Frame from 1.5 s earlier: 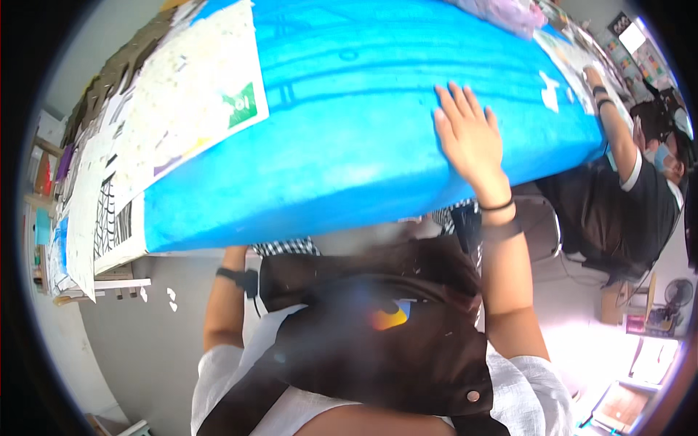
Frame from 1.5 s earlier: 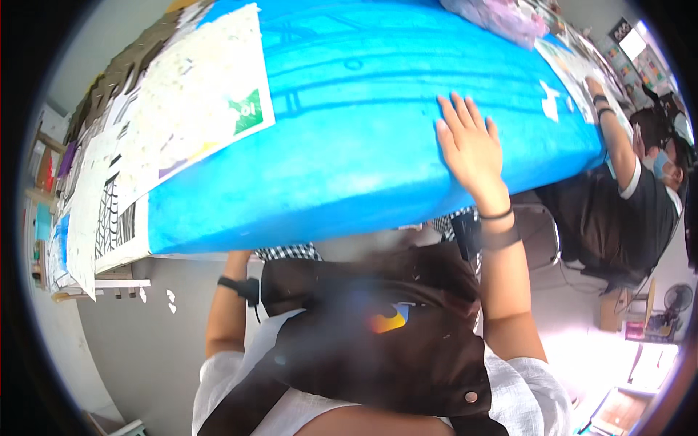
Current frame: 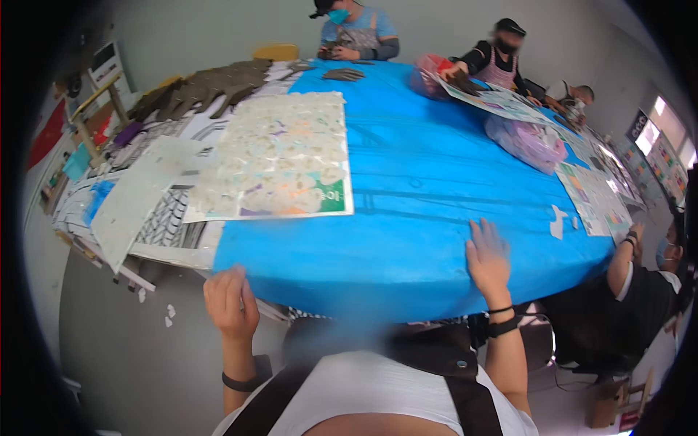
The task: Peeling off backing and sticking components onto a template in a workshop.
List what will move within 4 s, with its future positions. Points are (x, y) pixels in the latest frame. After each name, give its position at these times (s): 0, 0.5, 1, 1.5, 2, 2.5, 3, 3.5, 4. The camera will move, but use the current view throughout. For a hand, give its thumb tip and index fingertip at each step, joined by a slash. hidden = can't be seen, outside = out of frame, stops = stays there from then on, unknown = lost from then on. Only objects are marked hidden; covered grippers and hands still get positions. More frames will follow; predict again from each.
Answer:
colorful train poster board carrying brown cutouts: hidden hidden hidden (643, 340) (643, 340) (619, 380) (605, 354) (522, 268) (458, 230)
brown foot-shaped cutout with white oval: hidden hidden hidden hidden hidden hidden (615, 423) (573, 322) (435, 262)
brown foot-shaped cutout with white oval: hidden hidden hidden hidden hidden hidden (639, 383) (576, 286) (480, 285)
brown foot-shaped cutout with white oval: hidden hidden hidden hidden (657, 355) (654, 353) (653, 339) (571, 244) (536, 254)
left hand: (244, 281)/(244, 272) (259, 263)/(255, 252) (276, 243)/(275, 236) (271, 239)/(271, 230) (345, 244)/(342, 220) (353, 244)/(372, 211) (336, 285)/(362, 250) (334, 286)/(360, 255) (340, 287)/(364, 258)
right hand: (469, 244)/(474, 222) (453, 239)/(462, 217) (453, 230)/(464, 207) (461, 227)/(467, 209) (525, 329)/(524, 314) outside/(604, 431) (571, 406)/(575, 401) (500, 297)/(504, 284) (443, 327)/(431, 297)

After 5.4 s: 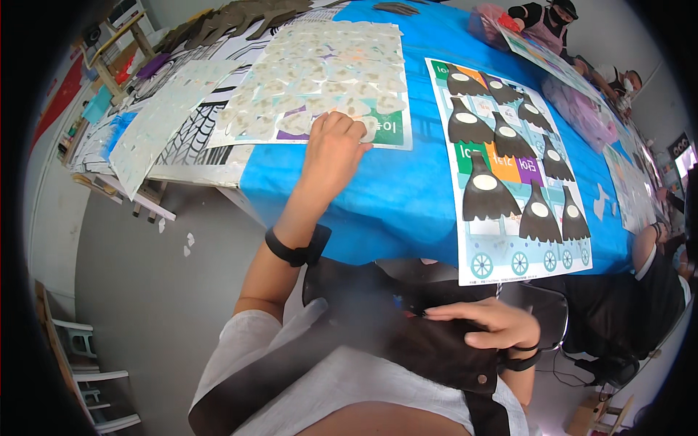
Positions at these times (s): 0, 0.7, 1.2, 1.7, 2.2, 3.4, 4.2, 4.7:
brown foot-shaped cutout with white oval: (487, 193) (487, 193) (488, 193) (481, 191) (480, 190) (478, 194) (456, 192) (449, 215)
thin white triangular patch: hidden (363, 129) (363, 129) (370, 129) (374, 127) (371, 119) (353, 87) (441, 183)
left hand: (367, 145)/(362, 133) (363, 139)/(345, 107) (372, 147)/(351, 101) (375, 145)/(363, 102) (373, 134)/(376, 109) (374, 117)/(372, 105) (342, 78)/(342, 74) (431, 158)/(434, 150)
right hand: (466, 336)/(435, 305) (503, 213)/(513, 184) (493, 215)/(513, 184) (475, 231)/(493, 192) (477, 231)/(493, 197) (498, 215)/(517, 183) (494, 225)/(490, 196) (479, 226)/(483, 210)

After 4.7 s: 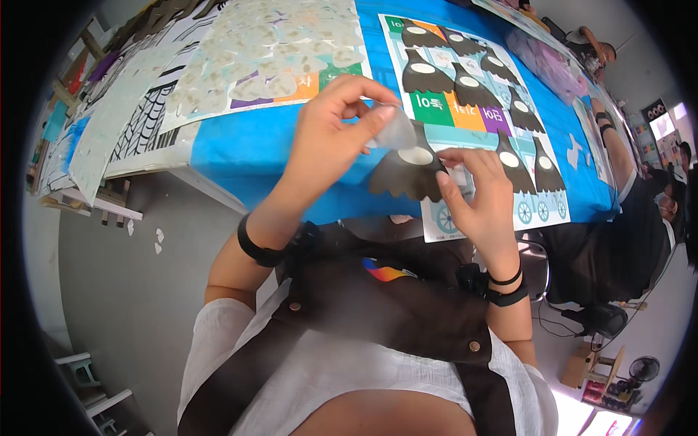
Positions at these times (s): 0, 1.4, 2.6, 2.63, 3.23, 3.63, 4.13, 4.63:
brown foot-shaped cutout with white oval: (411, 169) (416, 168) (412, 170) (412, 170) (419, 169) (420, 167) (394, 167) (394, 167)
thin white triangular patch: (396, 131) (417, 150) (416, 154) (416, 154) (427, 159) (423, 155) (396, 155) (396, 155)
left hand: (385, 108)/(388, 100) (399, 152)/(392, 151) (394, 151)/(384, 144) (393, 148)/(384, 139) (407, 179)/(429, 153) (404, 180)/(409, 154) (263, 101)/(257, 89) (249, 107)/(250, 104)
right hand: (444, 178)/(447, 161) (438, 160)/(442, 167) (436, 166)/(442, 172) (435, 166)/(442, 172) (436, 177)/(441, 181) (440, 180)/(444, 182) (525, 196)/(543, 186) (523, 193)/(542, 183)

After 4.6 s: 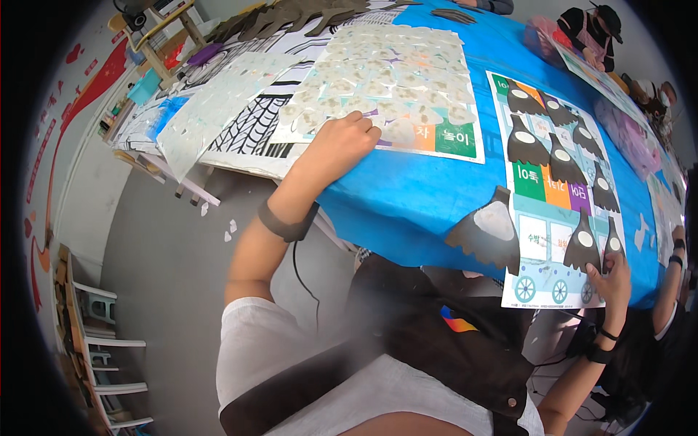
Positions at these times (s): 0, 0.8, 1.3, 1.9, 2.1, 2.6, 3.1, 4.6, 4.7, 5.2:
brown foot-shaped cutout with white oval: (583, 246) (570, 221) (488, 224) (503, 234) (503, 234) (503, 234) (503, 234) (503, 234) (503, 234) (496, 225)
thin white triangular patch: hidden (364, 122) (334, 89) (492, 226) (492, 238) (516, 234) (497, 216) (494, 213) (495, 216) (490, 213)
left hand: (363, 142)/(364, 139) (360, 122)/(358, 120) (320, 91)/(319, 91) (484, 197)/(481, 198) (497, 222)/(491, 219) (487, 241)/(492, 196) (485, 217)/(480, 212) (476, 215)/(498, 203) (479, 222)/(506, 212) (467, 214)/(486, 179)
right hand: (590, 269)/(608, 260) (598, 247)/(592, 240) (525, 240)/(528, 236) (539, 231)/(539, 237) (522, 241)/(523, 245) (525, 254)/(531, 251) (524, 234)/(528, 237) (512, 224)/(523, 227) (512, 228)/(525, 228) (502, 263)/(513, 224)

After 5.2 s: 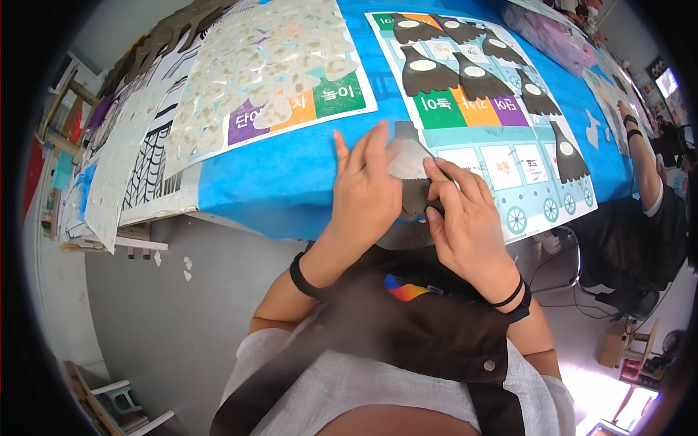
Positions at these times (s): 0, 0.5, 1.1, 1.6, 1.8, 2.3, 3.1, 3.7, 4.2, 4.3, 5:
brown foot-shaped cutout with white oval: (569, 157) (569, 157) (569, 157) (565, 158) (567, 156) (572, 145) (411, 174) (411, 184) stops
thin white triangular patch: hidden hidden hidden (204, 143) (204, 143) (204, 143) (207, 130) (309, 159) (381, 193) (391, 197) (419, 147)
left hand: (380, 170)/(385, 126) (389, 175)/(376, 131) (188, 156)/(174, 142) (196, 156)/(196, 148) (197, 159)/(198, 153) (193, 161)/(195, 152) (194, 124)/(191, 120) (299, 146)/(277, 146) (363, 194)/(343, 158) (369, 207)/(352, 170) (403, 143)/(394, 153)
right hand: (437, 211)/(434, 166) (447, 215)/(446, 176) (581, 172)/(597, 150) (582, 165)/(589, 164) (583, 165)/(592, 170) (590, 147)/(593, 147) (458, 171)/(468, 175) (385, 176)/(391, 139) (419, 190)/(424, 188) (428, 197)/(434, 197) (455, 148)/(456, 151)

